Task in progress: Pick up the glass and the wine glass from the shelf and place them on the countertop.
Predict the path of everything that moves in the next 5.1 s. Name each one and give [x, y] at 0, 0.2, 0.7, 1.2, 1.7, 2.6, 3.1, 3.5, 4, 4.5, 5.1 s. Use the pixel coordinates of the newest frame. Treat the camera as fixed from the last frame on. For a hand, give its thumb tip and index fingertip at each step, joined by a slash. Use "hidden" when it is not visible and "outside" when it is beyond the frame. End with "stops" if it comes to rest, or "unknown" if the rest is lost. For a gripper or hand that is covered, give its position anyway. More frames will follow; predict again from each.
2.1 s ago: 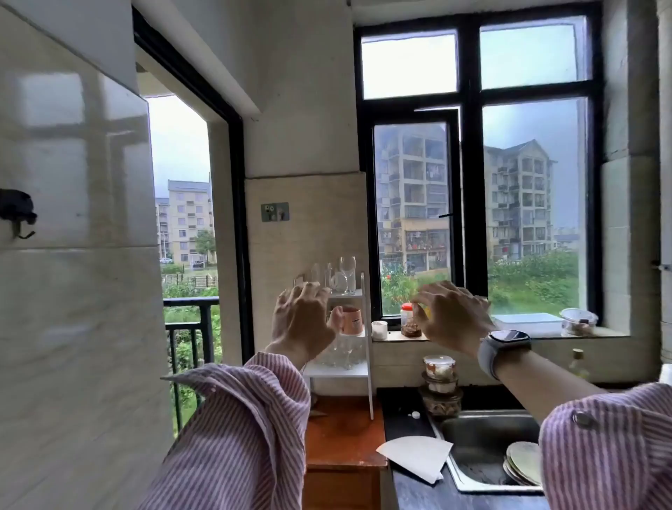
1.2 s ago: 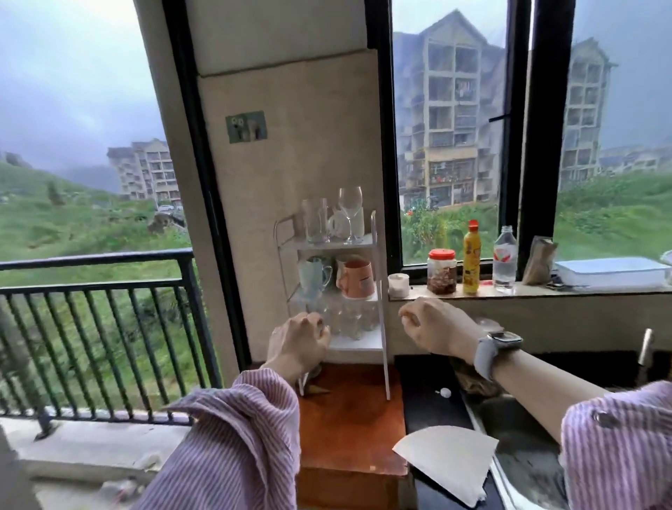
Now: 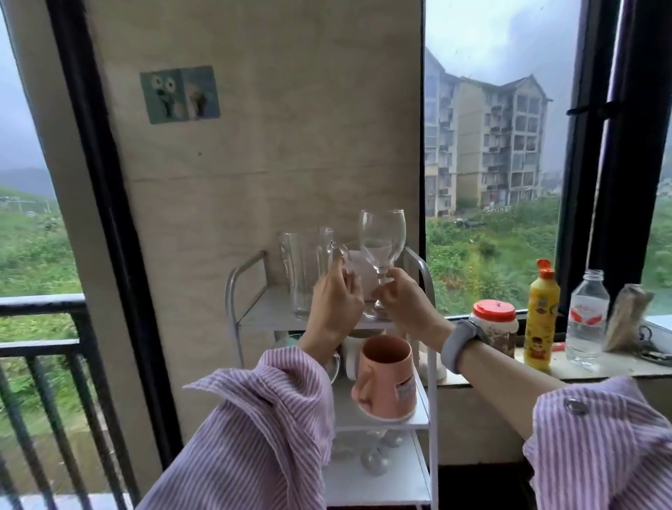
smooth clear glass mug: [302, 273] [303, 266] [292, 250] [575, 210] hidden hidden hidden hidden hidden hidden hidden
wine glass: [382, 250] [381, 251] [393, 228] outside hidden hidden hidden hidden hidden hidden hidden
left hand: [353, 273]/[351, 265] [327, 258]/[327, 261] [299, 242]/[308, 255] [581, 196]/[585, 210] unknown
right hand: [378, 286]/[375, 278] [376, 274]/[373, 278] [383, 250]/[378, 255] outside unknown

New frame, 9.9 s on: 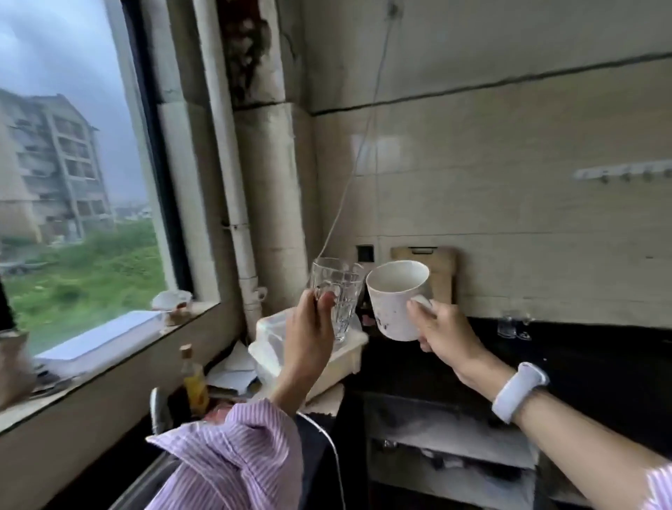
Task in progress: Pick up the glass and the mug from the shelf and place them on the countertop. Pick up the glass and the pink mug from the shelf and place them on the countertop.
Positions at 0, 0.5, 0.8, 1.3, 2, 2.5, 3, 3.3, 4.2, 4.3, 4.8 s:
faceted glass mug: [336, 297] [493, 289] [523, 302] [560, 317] [561, 319] [557, 319] [556, 318] [556, 318] hidden hidden hidden
white mug with small colored print: [400, 300] [543, 289] [563, 294] [594, 304] [582, 307] [577, 305] [580, 300] [580, 300] hidden hidden hidden
left hand: [323, 290]/[327, 306] [485, 282]/[486, 293] [519, 299]/[520, 307] [558, 321]/[558, 328] [562, 329]/[565, 331] [562, 336]/[564, 337] [562, 336]/[556, 332] [539, 313]/[536, 310] [272, 350]/[247, 341] [182, 431]/[140, 430] unknown
right hand: [407, 301]/[418, 323] [556, 297]/[552, 310] [581, 316]/[579, 323] [603, 333]/[601, 336] [588, 335]/[589, 340] [584, 335]/[585, 340] [585, 335]/[591, 339] [562, 307]/[559, 306] [307, 325]/[292, 327] [246, 372]/[224, 376] outside

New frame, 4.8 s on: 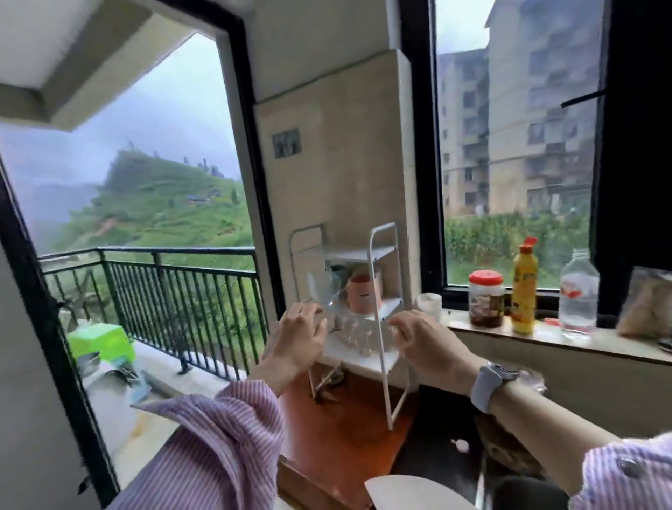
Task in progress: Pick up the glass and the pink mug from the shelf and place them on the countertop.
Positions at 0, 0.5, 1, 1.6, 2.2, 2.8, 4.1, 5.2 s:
ribbed glass mug: [322, 288] [322, 288] [322, 288] [322, 286] [324, 283] [318, 274] hidden hidden
pink mug: [363, 292] [363, 292] [363, 292] [363, 295] [365, 297] [354, 304] hidden hidden
left hand: [324, 316]/[320, 306] [303, 306]/[305, 298] [319, 297]/[325, 289] [344, 291]/[343, 280] [323, 279]/[330, 289] [312, 280]/[317, 290] unknown
right hand: [394, 325]/[390, 328] [340, 308]/[341, 297] [336, 298]/[330, 293] [352, 298]/[347, 301] [359, 293]/[352, 301] [357, 301]/[355, 317] unknown

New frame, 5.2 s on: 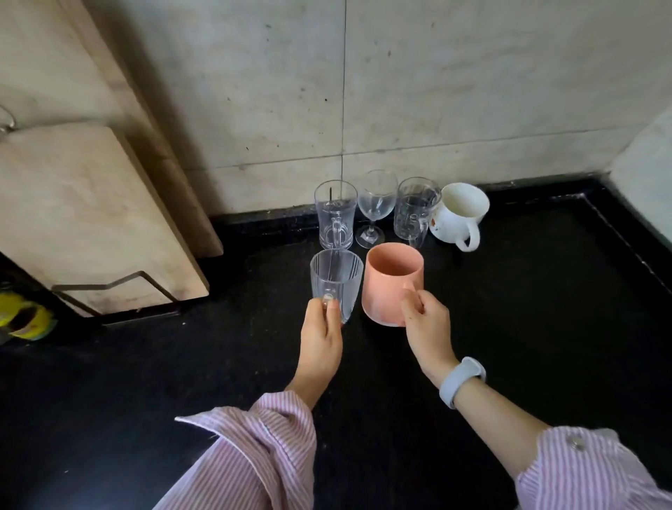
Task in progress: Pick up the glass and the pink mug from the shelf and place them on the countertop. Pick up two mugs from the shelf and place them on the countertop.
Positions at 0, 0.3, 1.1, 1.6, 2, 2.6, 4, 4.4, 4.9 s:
ribbed glass mug: [336, 282] [340, 272] [340, 265] stops
pink mug: [393, 283] [388, 271] [386, 258] stops
left hand: [332, 299]/[337, 312] [338, 291]/[345, 304] [343, 291]/[338, 288] outside unknown
right hand: [403, 289]/[403, 313] [396, 280]/[398, 303] [399, 273]/[408, 272] [137, 230]/[141, 204] unknown

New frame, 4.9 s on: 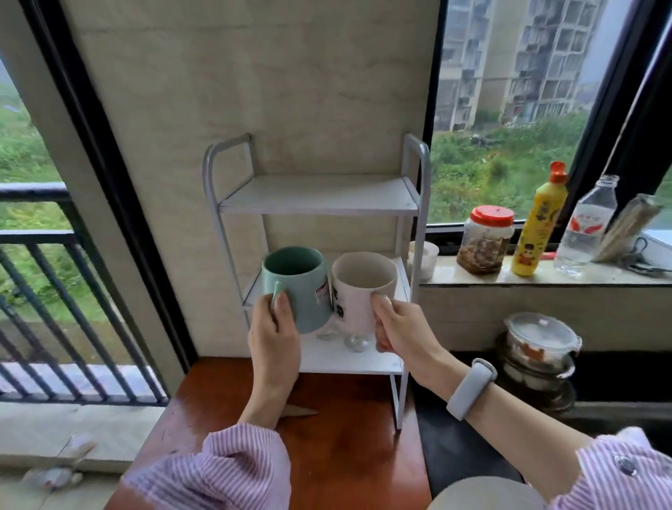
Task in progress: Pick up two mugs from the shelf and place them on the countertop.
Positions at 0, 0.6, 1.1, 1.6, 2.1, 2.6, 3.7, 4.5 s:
mint green mug: [297, 288] outside hidden hidden hidden hidden hidden hidden
left hand: [281, 291]/[294, 303] outside unknown
right hand: [373, 291]/[380, 320] outside unknown

